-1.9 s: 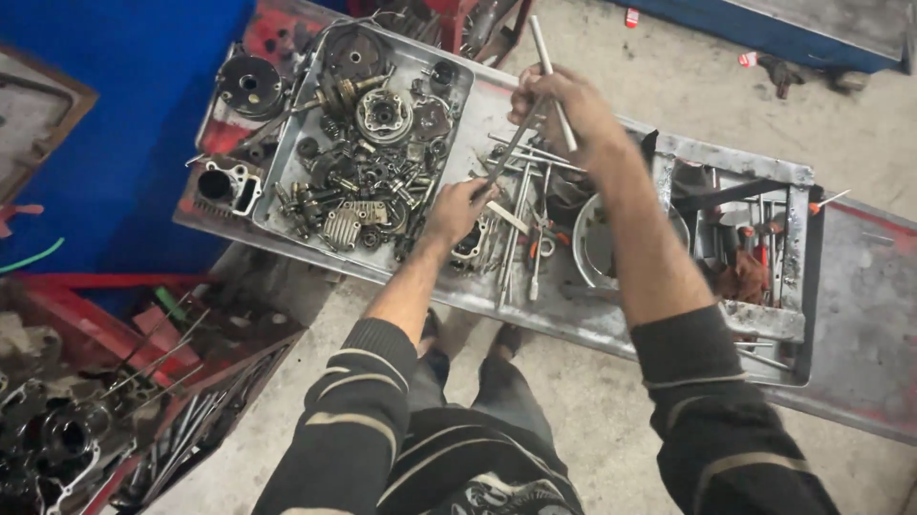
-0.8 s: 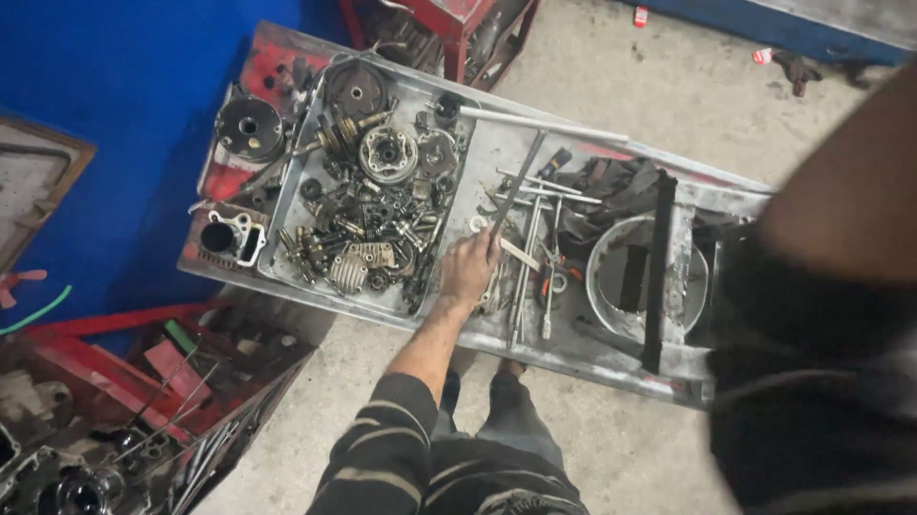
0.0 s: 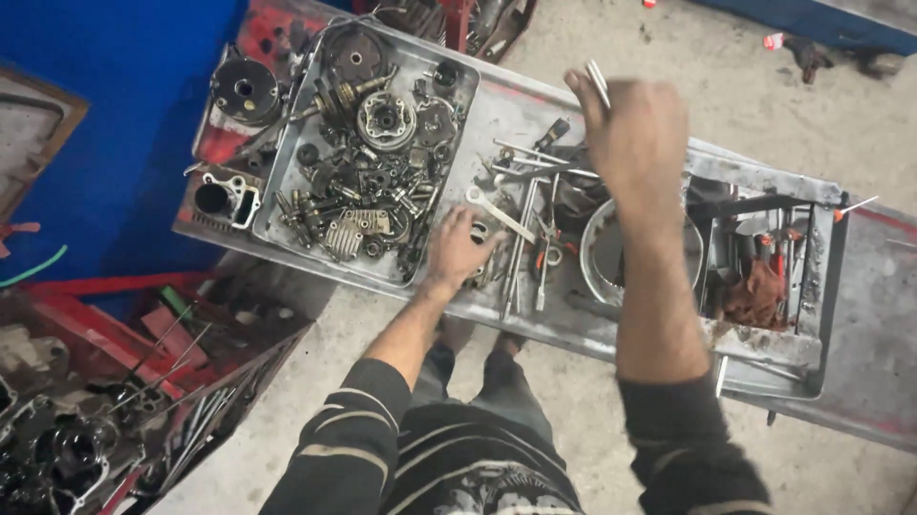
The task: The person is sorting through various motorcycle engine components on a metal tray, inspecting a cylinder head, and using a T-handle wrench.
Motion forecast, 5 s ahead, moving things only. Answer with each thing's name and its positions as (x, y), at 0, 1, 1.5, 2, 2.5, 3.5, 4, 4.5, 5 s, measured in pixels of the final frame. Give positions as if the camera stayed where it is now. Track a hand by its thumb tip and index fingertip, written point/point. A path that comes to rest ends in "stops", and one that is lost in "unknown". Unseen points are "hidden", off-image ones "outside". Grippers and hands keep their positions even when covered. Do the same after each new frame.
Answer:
T-handle socket wrench: (590, 143) (560, 296) (560, 298) (529, 176) (523, 152) (528, 146) (532, 169) (560, 179) (559, 210)
finned cylinder head: (477, 250) (477, 265) (480, 252) (480, 264) (478, 256) (484, 252) (486, 264) (474, 268) (467, 267)
left hand: (508, 233)/(469, 202) (472, 287)/(499, 253) (507, 266)/(476, 212) (509, 231)/(502, 204) (506, 214)/(496, 195) (504, 205)/(491, 210) (514, 227)/(495, 221) (492, 291)/(479, 242) (485, 285)/(470, 243)
right hand: (567, 74)/(591, 121) (603, 333)/(574, 316) (606, 305)/(573, 305) (511, 115)/(547, 152) (489, 83)/(547, 98) (522, 37)/(548, 53) (491, 98)/(520, 99) (554, 83)/(596, 107) (568, 119)/(588, 135)

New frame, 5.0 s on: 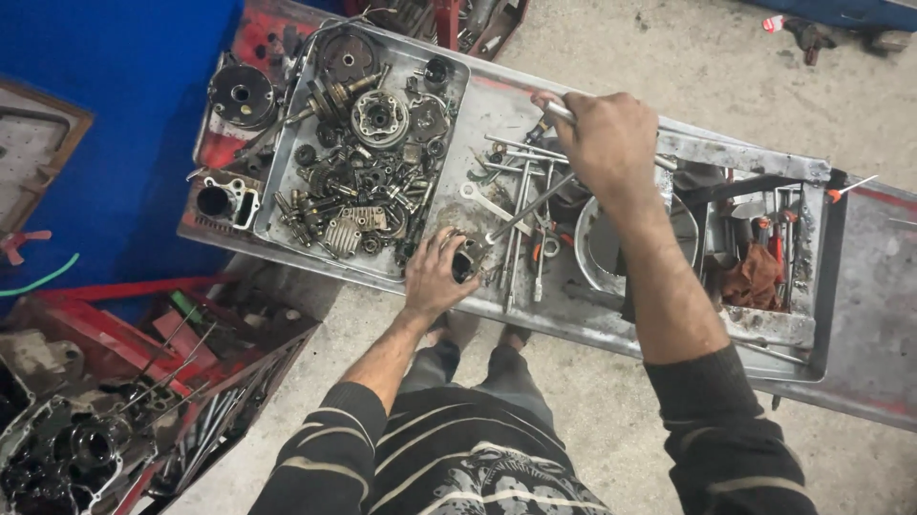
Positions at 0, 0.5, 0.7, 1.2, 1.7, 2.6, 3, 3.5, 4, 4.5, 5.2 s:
T-handle socket wrench: (545, 197) (555, 169) (548, 165) (530, 175) (515, 159) (521, 148) (505, 163) (581, 145) (519, 208) (516, 196) (523, 208)
finned cylinder head: (461, 259) (460, 255) (459, 250) (460, 246) (462, 239) (465, 234) (461, 253) (458, 261) (460, 259) (451, 258) (451, 258)
flat silver ring spanner: (496, 210) (496, 210) (505, 197) stops
left hand: (480, 277)/(463, 236) (483, 273)/(466, 230) (487, 264)/(464, 225) (491, 257)/(460, 217) (497, 223)/(479, 199) (490, 208)/(483, 204) (484, 233)/(480, 225) (482, 286)/(440, 227) (459, 290)/(449, 226) (492, 218)/(503, 206) (494, 225)/(494, 231)
right hand: (550, 107)/(570, 123) (543, 68)/(575, 102) (530, 84)/(561, 106) (497, 93)/(539, 116) (471, 64)/(524, 84) (532, 53)/(539, 71) (469, 50)/(501, 93) (523, 91)/(563, 123) (505, 296)/(510, 267) (512, 248)/(523, 235) (514, 216)/(514, 222)

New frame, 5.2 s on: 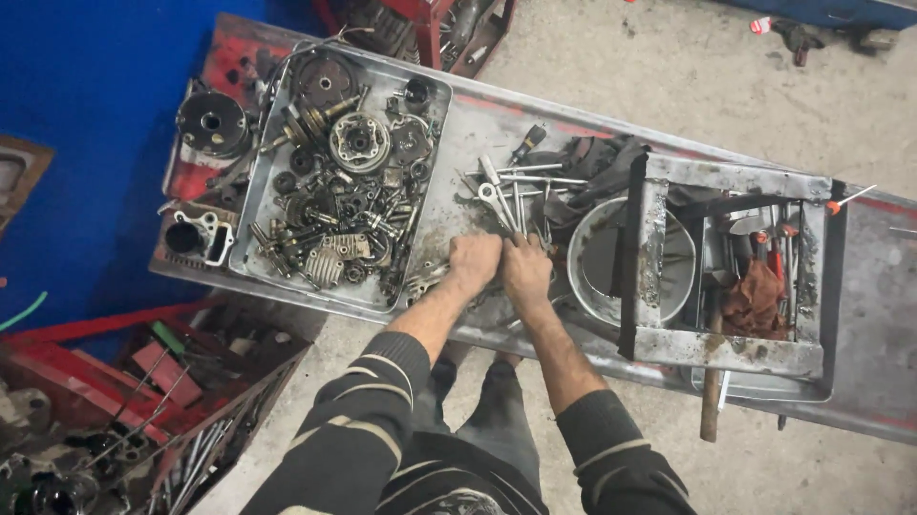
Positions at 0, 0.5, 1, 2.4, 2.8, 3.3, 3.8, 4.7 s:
finned cylinder head: (433, 283) (433, 283) (433, 283) (449, 312) (432, 318) (440, 307) (444, 302) (443, 293)
left hand: (488, 254)/(488, 260) (404, 263)/(408, 256) (409, 301)/(413, 295) (435, 285)/(440, 292) (353, 294)/(357, 291) (386, 296)/(375, 286) (442, 309)/(441, 301) (468, 304)/(466, 294)
right hand: (508, 249)/(508, 255) (459, 268)/(461, 260) (475, 279)/(476, 272) (485, 283)/(482, 280) (362, 320)/(357, 306) (472, 294)/(472, 284) stops

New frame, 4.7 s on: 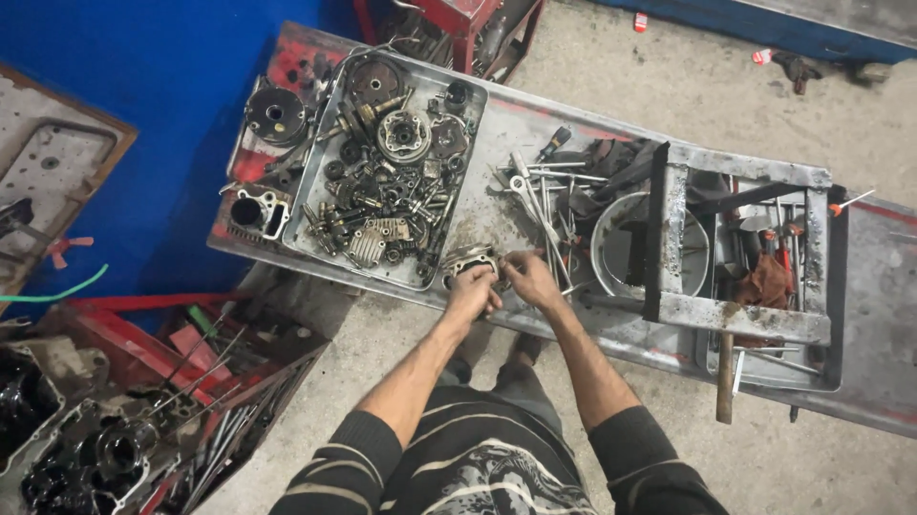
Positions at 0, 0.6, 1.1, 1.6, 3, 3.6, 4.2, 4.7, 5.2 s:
T-handle socket wrench: (545, 225) (545, 225) (545, 225) (545, 225) (579, 244) (564, 202) (552, 184) (555, 185) (541, 168)
finned cylinder head: (474, 267) (473, 268) (476, 270) (461, 282) (484, 260) (483, 257) (482, 255) (483, 262) (466, 246)
left hand: (497, 277)/(494, 271) (490, 274)/(491, 274) (493, 272)/(494, 273) (438, 296)/(440, 292) (513, 283)/(480, 234) (523, 273)/(483, 231) (523, 234)/(507, 218) (521, 236)/(506, 220) (510, 235)/(499, 227)
right hand: (502, 261)/(498, 263) (505, 259)/(502, 261) (506, 258)/(505, 262) (447, 258)/(458, 248) (619, 241)/(610, 262) (591, 158)/(595, 181) (558, 114)/(572, 151) (574, 43)/(567, 112) (597, 66)/(590, 116)

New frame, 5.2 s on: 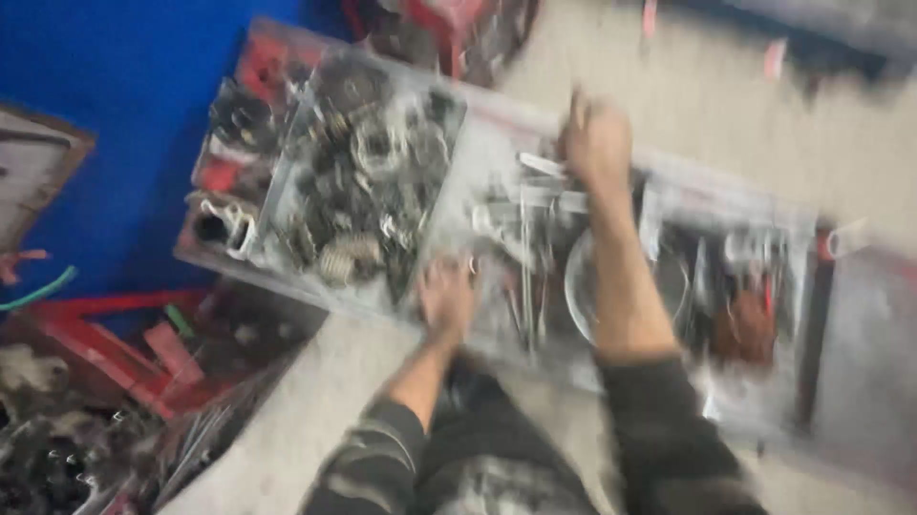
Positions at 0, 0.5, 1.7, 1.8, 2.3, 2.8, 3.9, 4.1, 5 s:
T-handle socket wrench: (527, 212) (560, 237) (517, 279) stops
finned cylinder head: (450, 283) (475, 290) (467, 305) (467, 305) (470, 306) (466, 312) (465, 301) stops
dark grey rag: (611, 212) (611, 212) (611, 212) (611, 212) (611, 212) (611, 212) (591, 294) (552, 307) (543, 271)
left hand: (495, 275)/(485, 265) (504, 307)/(465, 269) (447, 342)/(433, 308) (447, 355)/(435, 330) (473, 338)/(474, 320) (473, 354)/(475, 339) (541, 252)/(556, 263) (561, 262)/(599, 283) (545, 282)/(555, 302)
right hand: (585, 115)/(579, 163) (579, 261)/(585, 246) (506, 321)/(506, 296) (498, 337)/(500, 289) (535, 331)/(548, 296) (525, 281)/(535, 270) (550, 335)/(538, 342) (495, 428)/(483, 430) (479, 322)/(500, 272)

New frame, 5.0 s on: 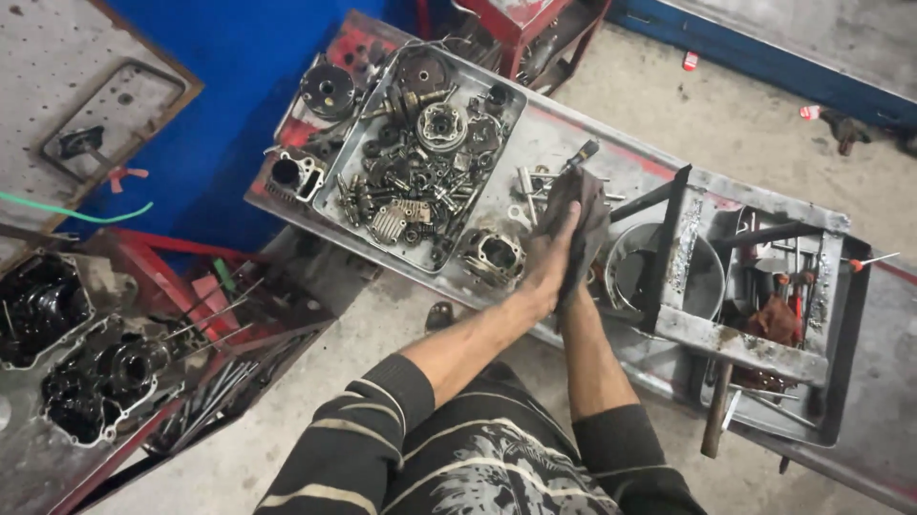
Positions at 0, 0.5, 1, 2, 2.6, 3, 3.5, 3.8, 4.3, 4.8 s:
finned cylinder head: (494, 256) (494, 256) (496, 249) (492, 245) (356, 180) (351, 183) (353, 194) stops
dark grey rag: (576, 222) (566, 241) (569, 225) (564, 213) (564, 213) (564, 213) (564, 213) (564, 213) (575, 178) (570, 181)
round clutch assembly: (441, 126) (441, 126) (441, 126) (441, 126) (445, 129) (441, 130) (477, 225) (496, 268) (497, 280) (500, 277)
left hand: (587, 211)/(586, 247) (576, 231)/(538, 206) (543, 257)/(542, 217) (487, 276)/(483, 215) (369, 203)/(333, 149) (366, 192)/(344, 146) (467, 252)/(468, 168) (497, 298)/(501, 227) (496, 308)/(513, 257) (507, 308)/(512, 260)
right hand: (514, 260)/(536, 222) (533, 247)/(545, 231) (556, 255)/(583, 225) (513, 241)/(522, 214) (429, 145)/(444, 106) (418, 151)/(439, 100) (480, 202)/(477, 206) (534, 238)/(539, 249) (593, 179)/(604, 157) (563, 313)/(567, 303)

